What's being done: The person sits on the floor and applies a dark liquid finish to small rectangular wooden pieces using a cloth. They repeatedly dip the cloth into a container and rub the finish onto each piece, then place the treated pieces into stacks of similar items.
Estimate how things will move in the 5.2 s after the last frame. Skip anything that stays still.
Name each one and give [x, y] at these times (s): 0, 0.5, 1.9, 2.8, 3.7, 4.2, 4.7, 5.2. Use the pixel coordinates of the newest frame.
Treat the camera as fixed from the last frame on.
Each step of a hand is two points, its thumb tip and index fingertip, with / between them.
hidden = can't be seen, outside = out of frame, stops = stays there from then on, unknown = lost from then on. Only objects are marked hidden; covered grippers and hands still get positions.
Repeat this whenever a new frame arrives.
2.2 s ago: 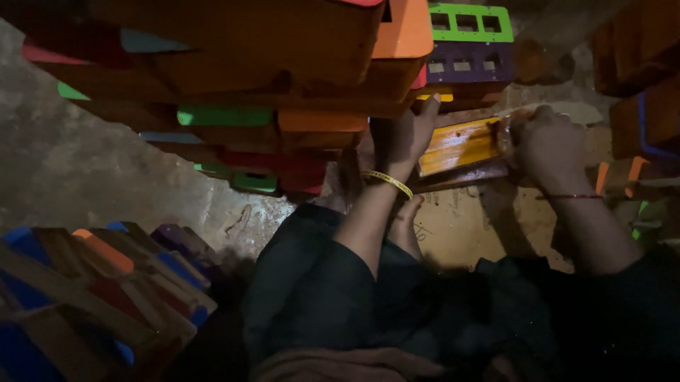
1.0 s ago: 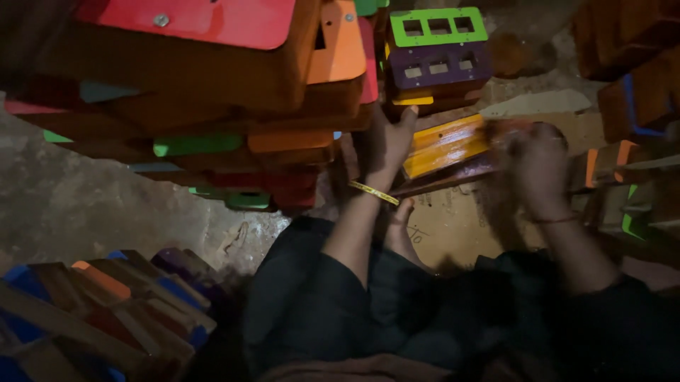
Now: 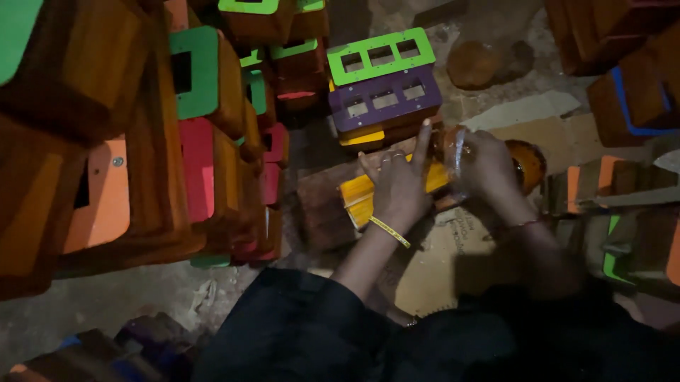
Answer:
wooden box with yellow faceplate: [433, 179] [435, 180] [408, 186] [412, 178] [406, 172] [430, 174] [445, 193] [441, 181]
wooden box with purple faceplate: [361, 187] [426, 183] [327, 245] [321, 234] [306, 216] [359, 242] [549, 281] [493, 210]
stained cloth wrapped in plastic: [450, 151] [469, 166] [440, 143] [452, 128] [434, 120] [543, 171] [488, 165] [480, 149]
left hand: [429, 193]/[426, 120] [438, 184]/[421, 121] [425, 192]/[373, 140] [427, 187]/[365, 135] [423, 179]/[359, 126] [426, 187]/[366, 125] [408, 190]/[354, 109] [414, 195]/[353, 136]
right hand: [453, 150]/[461, 136] [476, 180]/[485, 158] [463, 160]/[452, 154] [462, 148]/[458, 138] [445, 135]/[440, 135] [547, 168]/[558, 154] [495, 185]/[498, 168] [470, 171]/[478, 152]

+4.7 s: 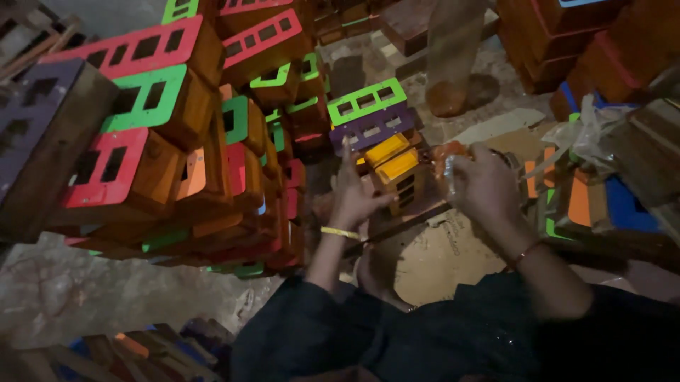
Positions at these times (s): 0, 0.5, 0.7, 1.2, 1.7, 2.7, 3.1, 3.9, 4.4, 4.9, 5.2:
wooden box with yellow faceplate: [402, 176] [410, 180] [407, 179] [408, 189] [396, 191] [405, 202] stops
wooden box with purple faceplate: [386, 152] [389, 152] [386, 151] [413, 153] [370, 179] stops
stained cloth wrapped in plastic: [445, 164] [438, 154] [445, 173] [462, 165] [449, 164] [353, 196] [393, 192] [359, 200] [356, 204] [401, 189] [430, 180]
left hand: [394, 196]/[343, 138] [402, 202]/[347, 161] [404, 201]/[348, 158] [411, 182]/[407, 114] [369, 225]/[332, 188] [374, 227]/[349, 198] [377, 225]/[351, 197] stops
right hand: [454, 178]/[454, 165] [434, 171]/[438, 157] [446, 171]/[450, 165] [461, 174]/[466, 163] [449, 176]/[451, 162] [363, 204]/[365, 201] [398, 189]/[397, 183] [372, 208]/[369, 204] [374, 209]/[370, 205] [409, 193]/[405, 188] [430, 191]/[425, 181]

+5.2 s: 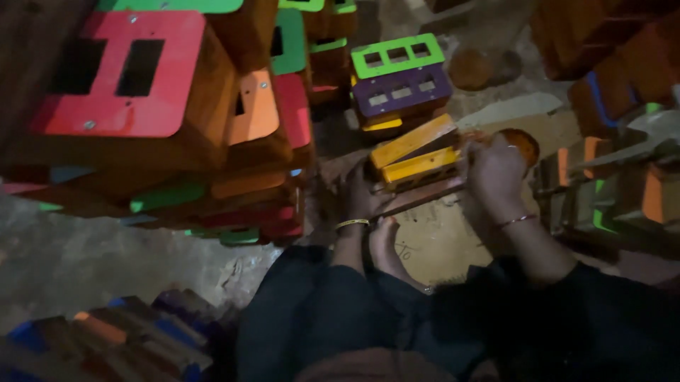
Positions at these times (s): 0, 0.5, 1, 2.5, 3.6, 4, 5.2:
wooden box with yellow faceplate: [422, 170] [422, 170] [433, 171] [455, 177] [431, 146] [429, 154] [436, 149]
wooden box with purple faceplate: [413, 141] [413, 141] [442, 137] [481, 152] [410, 134] [405, 149] [407, 146]
stained cloth wrapped in plastic: [469, 152] [482, 162] [497, 157] [483, 155] [409, 165] [444, 148] [441, 130]
left hand: [393, 195]/[369, 159] [389, 198]/[366, 162] [417, 186]/[382, 129] [440, 194]/[447, 122] [413, 192]/[381, 151] [423, 184]/[394, 150] [427, 182]/[396, 143]
right hand: [467, 164]/[463, 152] [469, 178]/[478, 164] [489, 154]/[496, 152] [486, 158]/[484, 152] [428, 183]/[423, 169] [464, 167]/[456, 159] [457, 148]/[444, 143]

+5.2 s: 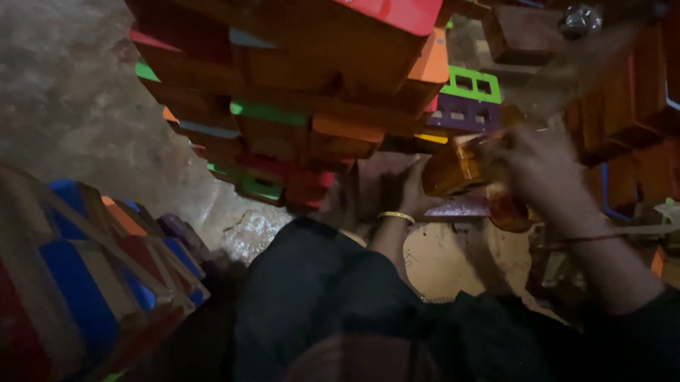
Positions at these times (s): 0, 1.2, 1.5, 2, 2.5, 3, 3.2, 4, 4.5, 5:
wooden box with yellow faceplate: [466, 173] [482, 176] [494, 177] [524, 181] outside [641, 239] [537, 211] [479, 187] stops
wooden box with purple faceplate: [449, 158] [467, 153] [474, 154] [494, 151] [620, 177] [591, 207] [509, 187] [470, 169] stops
stained cloth wrapped in plastic: [493, 150] [518, 146] [523, 158] [560, 236] [558, 224] [545, 226] [515, 219] [474, 192] [534, 200] [459, 168]
left hand: [445, 202]/[429, 158] [448, 204]/[435, 159] [447, 203]/[437, 161] [443, 204]/[425, 153] [497, 192]/[516, 109] [457, 224]/[449, 149] [428, 223]/[405, 181] [403, 202]/[394, 175] [419, 214]/[402, 171] [415, 200]/[406, 167]
right hand: [503, 169]/[492, 162] [516, 150]/[516, 150] [522, 160]/[521, 157] [552, 241]/[562, 225] [562, 237]/[557, 222] [546, 237]/[550, 223] [525, 235]/[525, 220] [474, 208]/[467, 198] [532, 195]/[541, 197] [455, 174]/[452, 166]

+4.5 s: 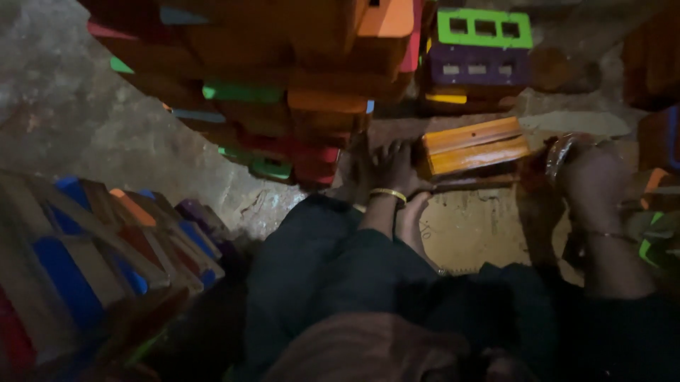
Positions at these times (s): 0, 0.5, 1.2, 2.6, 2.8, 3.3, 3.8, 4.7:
wooden box with yellow faceplate: [479, 157] [479, 157] [479, 157] [479, 157] [479, 157] [461, 140] [443, 143] [478, 150]
wooden box with purple faceplate: [473, 135] [473, 135] [473, 135] [473, 135] [473, 135] [457, 122] [445, 119] [484, 120]
stained cloth wrapped in plastic: [556, 158] [458, 132] [508, 132] [439, 139] [475, 131] [492, 135] [454, 135] [537, 138]
left hand: [427, 184]/[407, 141] [424, 169]/[413, 135] [429, 184]/[409, 142] [429, 179]/[409, 136] [430, 178]/[410, 134] [443, 171]/[424, 128] stops
right hand: [552, 153]/[564, 153] [454, 139]/[450, 130] [511, 143]/[512, 134] [453, 146]/[450, 139] [473, 141]/[473, 135] [513, 138]/[502, 133] [453, 144]/[460, 136] [539, 139]/[550, 131]

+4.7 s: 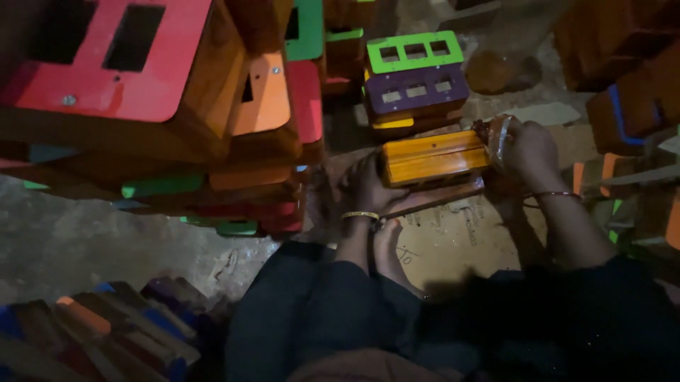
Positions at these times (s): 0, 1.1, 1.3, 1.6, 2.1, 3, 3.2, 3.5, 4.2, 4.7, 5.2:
wooden box with yellow faceplate: [438, 168] [436, 186] [425, 192] [468, 260] [468, 260] [468, 260] [468, 260] [468, 260] [458, 269] [453, 264] [444, 269]
wooden box with purple faceplate: [433, 145] [451, 159] [449, 164] [437, 181] [445, 102] [540, 92] stops
stained cloth wrapped in plastic: [495, 140] [512, 211] [517, 214] [517, 212] [528, 208] [512, 204] [517, 201] [522, 198] [521, 194] [517, 193] [507, 195]
left hand: [407, 190]/[384, 149] [413, 167]/[384, 138] [410, 160]/[387, 151] [395, 161]/[388, 149] [395, 106]/[376, 86] [637, 215]/[636, 187] [578, 228]/[573, 202] [513, 237]/[507, 213] [457, 260]/[452, 238] stops
right hand: [497, 141]/[506, 131] [513, 225]/[516, 208] [518, 221]/[516, 201] [522, 222]/[522, 206] [534, 218]/[533, 205] [507, 213]/[511, 210] [515, 204]/[519, 206] [519, 201]/[521, 200] [520, 199]/[515, 196] [517, 200]/[516, 187] [506, 201]/[507, 188]

